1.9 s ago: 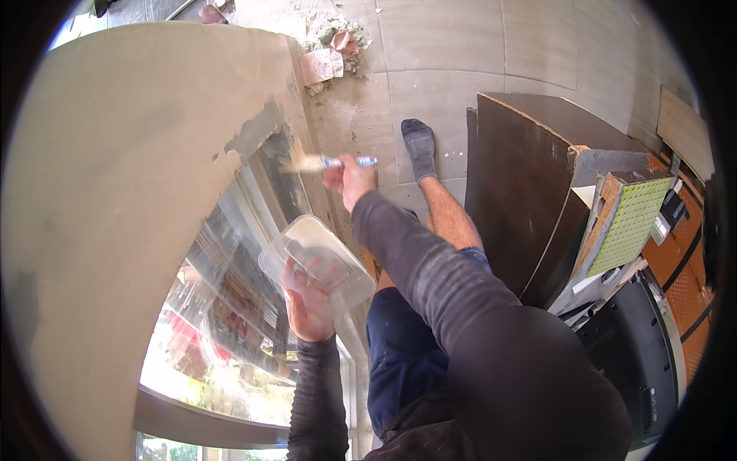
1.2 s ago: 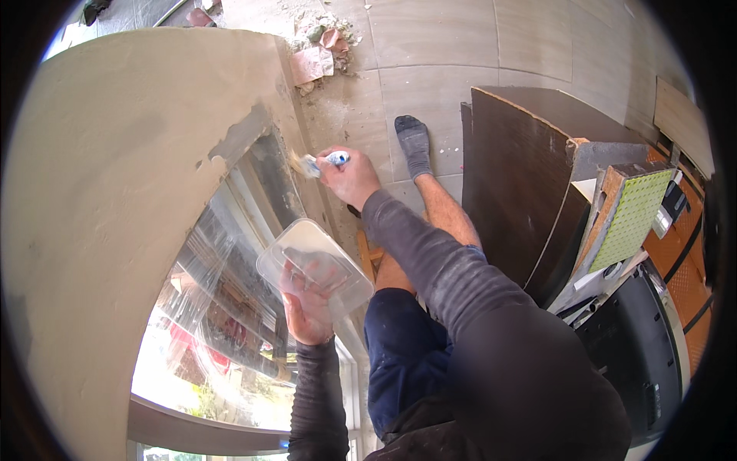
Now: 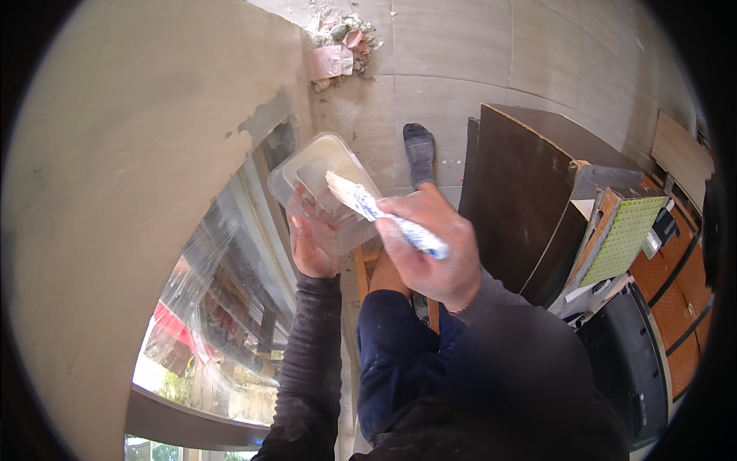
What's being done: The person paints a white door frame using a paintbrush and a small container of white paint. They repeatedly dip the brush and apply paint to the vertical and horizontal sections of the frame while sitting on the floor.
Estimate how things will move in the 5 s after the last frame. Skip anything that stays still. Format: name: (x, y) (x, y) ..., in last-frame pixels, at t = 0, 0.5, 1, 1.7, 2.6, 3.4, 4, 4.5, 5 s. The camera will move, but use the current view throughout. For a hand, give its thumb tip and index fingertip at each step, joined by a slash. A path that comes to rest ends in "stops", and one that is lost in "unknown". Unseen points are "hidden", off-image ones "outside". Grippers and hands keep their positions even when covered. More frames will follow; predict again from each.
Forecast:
paintbrush with blue and white handle: (378, 211) (443, 149) (337, 155) (344, 182) (340, 182) (337, 158) (347, 195) (337, 137) (334, 59)
clear plastic paint container: (326, 192) (318, 203) (303, 233) (300, 249) (295, 251) (299, 243) (302, 237) (307, 226) (308, 231)
left hand: (293, 217)/(300, 183) (284, 226)/(292, 191) (271, 257)/(278, 224) (268, 273)/(277, 239) (264, 276)/(272, 242) unknown
right hand: (387, 229)/(388, 207) (470, 152)/(459, 144) (340, 151)/(337, 152) (352, 173)/(347, 176) (345, 176)/(342, 181) (344, 148)/(340, 158) (345, 182)/(345, 193) (350, 132)/(346, 136) (340, 59)/(334, 68)

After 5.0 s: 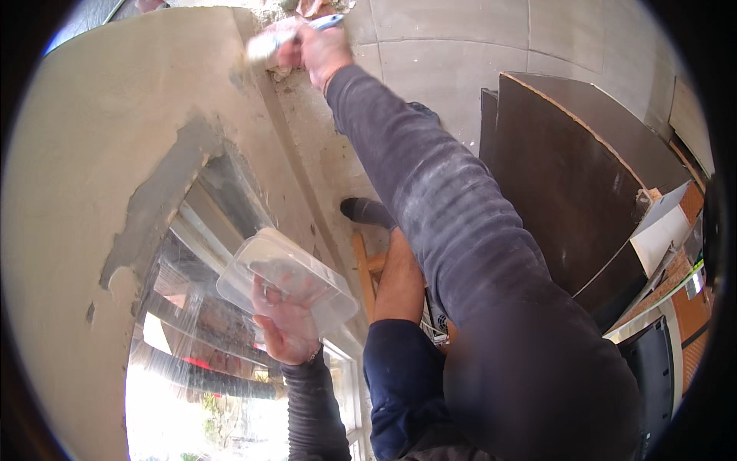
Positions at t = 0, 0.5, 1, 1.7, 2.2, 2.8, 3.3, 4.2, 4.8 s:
paintbrush with blue and white handle: (288, 36) (336, 197) (297, 80) (303, 162) (288, 89) (340, 237) (336, 225) (356, 239) outside
clear plastic paint container: (287, 284) (281, 283) (289, 284) (282, 316) (284, 334) (281, 341) (282, 342) (284, 345) outside
left hand: (251, 321)/(260, 272) (246, 322)/(254, 272) (253, 325)/(261, 273) (249, 352)/(252, 305) (253, 367)/(256, 319) (250, 376)/(253, 326) unknown
right hand: (296, 35)/(291, 47) (332, 180)/(332, 187) (314, 72)/(309, 75) (330, 150)/(322, 157) (301, 88)/(293, 105) (340, 223)/(342, 235) (346, 215)/(342, 222) (360, 231)/(357, 236) outside

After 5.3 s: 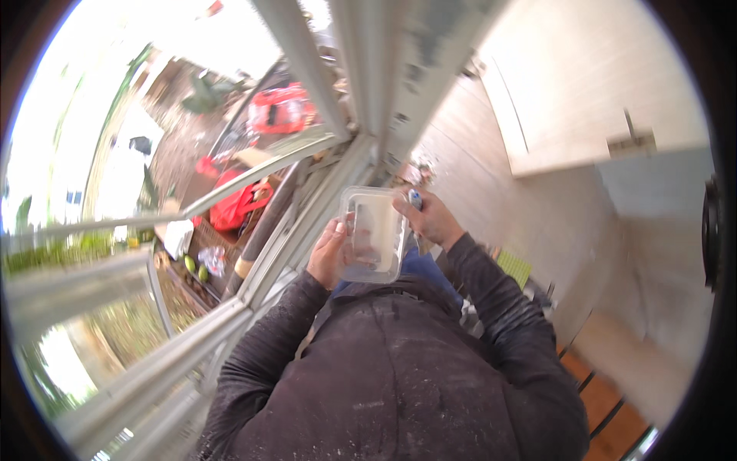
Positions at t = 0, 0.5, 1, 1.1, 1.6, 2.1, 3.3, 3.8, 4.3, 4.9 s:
paintbrush with blue and white handle: (416, 205) (339, 206) (290, 209) (279, 222) (273, 296) (292, 308) (429, 201) (473, 155) (499, 186) (504, 210)
clear plastic paint container: (372, 234) (312, 248) (303, 254) (299, 266) (308, 317) (324, 320) (436, 229) (485, 184) (516, 197) (527, 216)
wooden stool: (377, 281) (377, 281) (377, 281) (377, 281) (353, 307) (354, 304) (412, 239) (456, 207) (485, 201) (536, 223)
left hand: (340, 224)/(355, 215) (279, 256)/(294, 238) (294, 318)/(297, 308) (319, 325)/(320, 321) (390, 320)/(398, 326) (382, 309)/(384, 301) (447, 232)/(446, 224) (490, 203)/(490, 200) (514, 208)/(516, 208) (566, 245)/(560, 245)
right hand: (396, 202)/(392, 199) (315, 201)/(314, 208) (271, 218)/(275, 227) (262, 235)/(269, 243) (266, 306)/(279, 309) (286, 319)/(296, 317) (411, 215)/(408, 223) (466, 167)/(461, 174) (498, 201)/(494, 203) (507, 225)/(506, 224)

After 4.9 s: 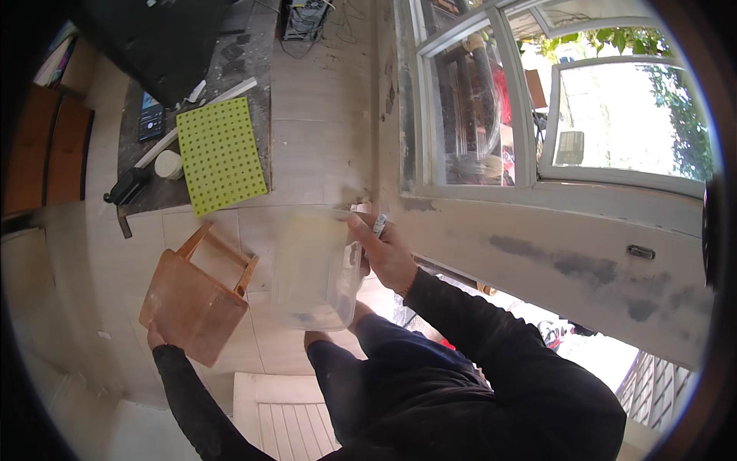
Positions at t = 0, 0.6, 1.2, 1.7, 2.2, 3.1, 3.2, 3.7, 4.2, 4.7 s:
paintbrush with blue and white handle: (374, 234) (400, 144) outside outside outside outside outside outside outside outside
clear plastic paint container: (316, 269) (336, 158) outside outside outside outside outside outside outside (499, 18)
left hand: (150, 317)/(154, 309) (277, 347)/(271, 336) outside outside outside outside outside outside outside/(502, 2) (528, 21)/(503, 36)
right hand: (351, 219)/(334, 225) (385, 110)/(358, 124) outside outside outside outside outside outside outside outside

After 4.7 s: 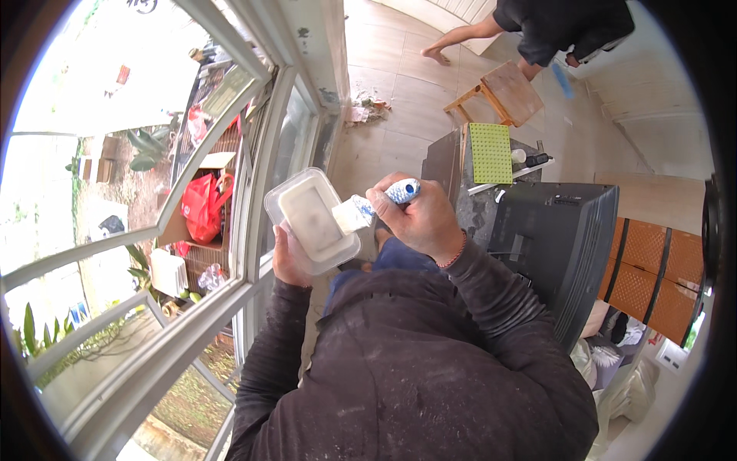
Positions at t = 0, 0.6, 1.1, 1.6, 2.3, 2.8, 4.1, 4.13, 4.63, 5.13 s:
paintbrush with blue and white handle: (371, 205) (431, 105) (334, 130) (322, 142) (321, 133) (330, 124) (316, 215) (316, 205) (312, 219) (318, 153)
clear plastic paint container: (312, 221) (319, 178) (323, 204) (323, 213) (324, 209) (326, 212) (325, 226) (325, 227) (320, 241) (316, 257)
left hand: (273, 226)/(302, 205) (288, 175)/(309, 167) (298, 200)/(312, 197) (299, 211)/(314, 210) (301, 207)/(317, 206) (302, 208)/(317, 208) (303, 222)/(316, 222) (303, 224)/(316, 223) (297, 241)/(310, 237) (294, 257)/(308, 253)
right hand: (374, 195)/(379, 198) (443, 100)/(436, 107) (334, 136)/(334, 131) (323, 146)/(325, 145) (326, 133)/(325, 130) (331, 133)/(330, 128) (321, 213)/(321, 212) (318, 204)/(320, 203) (312, 225)/(314, 225) (317, 162)/(317, 162)

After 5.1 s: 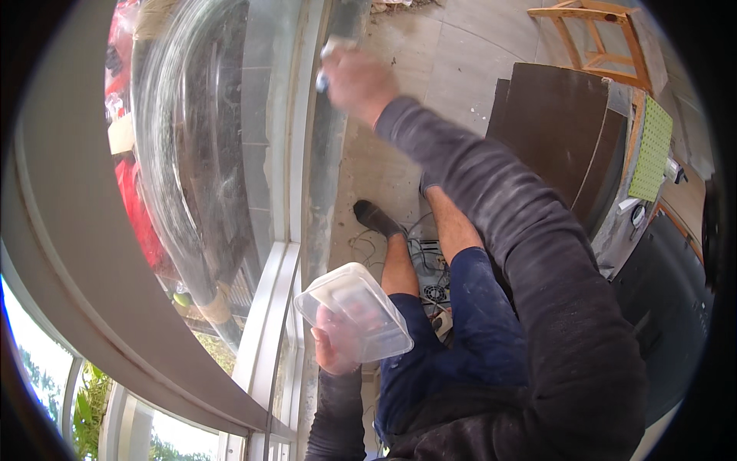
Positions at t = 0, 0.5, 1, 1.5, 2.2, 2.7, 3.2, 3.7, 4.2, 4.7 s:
paintbrush with blue and white handle: (327, 65) (315, 172) (321, 262) (374, 96) (406, 100) (369, 173) (359, 207) (371, 149) (481, 163) (408, 202)
clear plastic paint container: (352, 313) (345, 326) (350, 320) (356, 310) (359, 305) (357, 294) (351, 265) (350, 259) (362, 217) (394, 171)
left hand: (310, 333)/(331, 292) (305, 344)/(323, 309) (311, 338)/(330, 297) (315, 329)/(338, 288) (312, 325)/(336, 292) (311, 313)/(331, 277) (308, 282)/(332, 248) (310, 274)/(335, 243) (325, 230)/(340, 205) (360, 184)/(376, 163)
right hand: (327, 86)/(327, 84) (314, 184)/(318, 174) (324, 261)/(321, 254) (372, 123)/(374, 105) (411, 106)/(402, 110) (377, 167)/(372, 175) (365, 192)/(364, 200) (387, 152)/(383, 156) (477, 181)/(479, 167) (407, 229)/(406, 202)

